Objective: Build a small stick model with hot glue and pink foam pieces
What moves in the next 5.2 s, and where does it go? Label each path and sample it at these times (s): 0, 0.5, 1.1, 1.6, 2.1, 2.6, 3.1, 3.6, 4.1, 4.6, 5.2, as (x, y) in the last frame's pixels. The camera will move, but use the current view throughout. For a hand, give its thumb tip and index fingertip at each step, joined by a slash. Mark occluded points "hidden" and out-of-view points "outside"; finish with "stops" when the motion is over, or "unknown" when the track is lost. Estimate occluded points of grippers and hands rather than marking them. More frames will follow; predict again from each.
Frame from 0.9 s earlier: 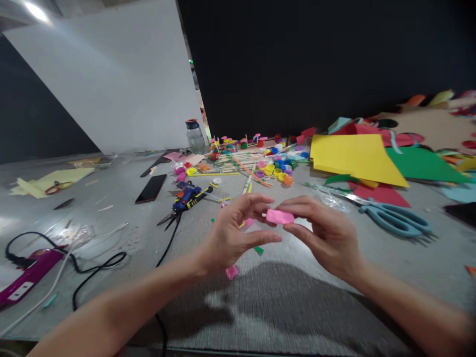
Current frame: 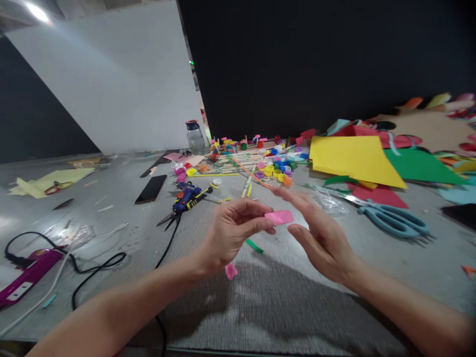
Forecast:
pink foam piece with wooden stick: (280, 217) (280, 220) (280, 228) (278, 226) (277, 224) (275, 223) (282, 222) (280, 224) (274, 224) (277, 225) (276, 228)
left hand: (282, 224)/(274, 216) (284, 230)/(280, 220) (281, 232)/(285, 227) (279, 233)/(283, 225) (283, 225)/(281, 226) (279, 223)/(274, 223) (277, 225)/(277, 220) (279, 233)/(276, 221) (277, 227)/(277, 225) (279, 231)/(273, 224) (270, 225)/(263, 237)
right hand: (285, 227)/(276, 193) (283, 228)/(271, 212) (282, 235)/(269, 232) (277, 237)/(271, 237) (284, 235)/(276, 210) (272, 245)/(277, 195) (280, 230)/(273, 218) (282, 229)/(271, 222) (280, 224)/(276, 224) (275, 234)/(273, 223) (274, 233)/(271, 226)

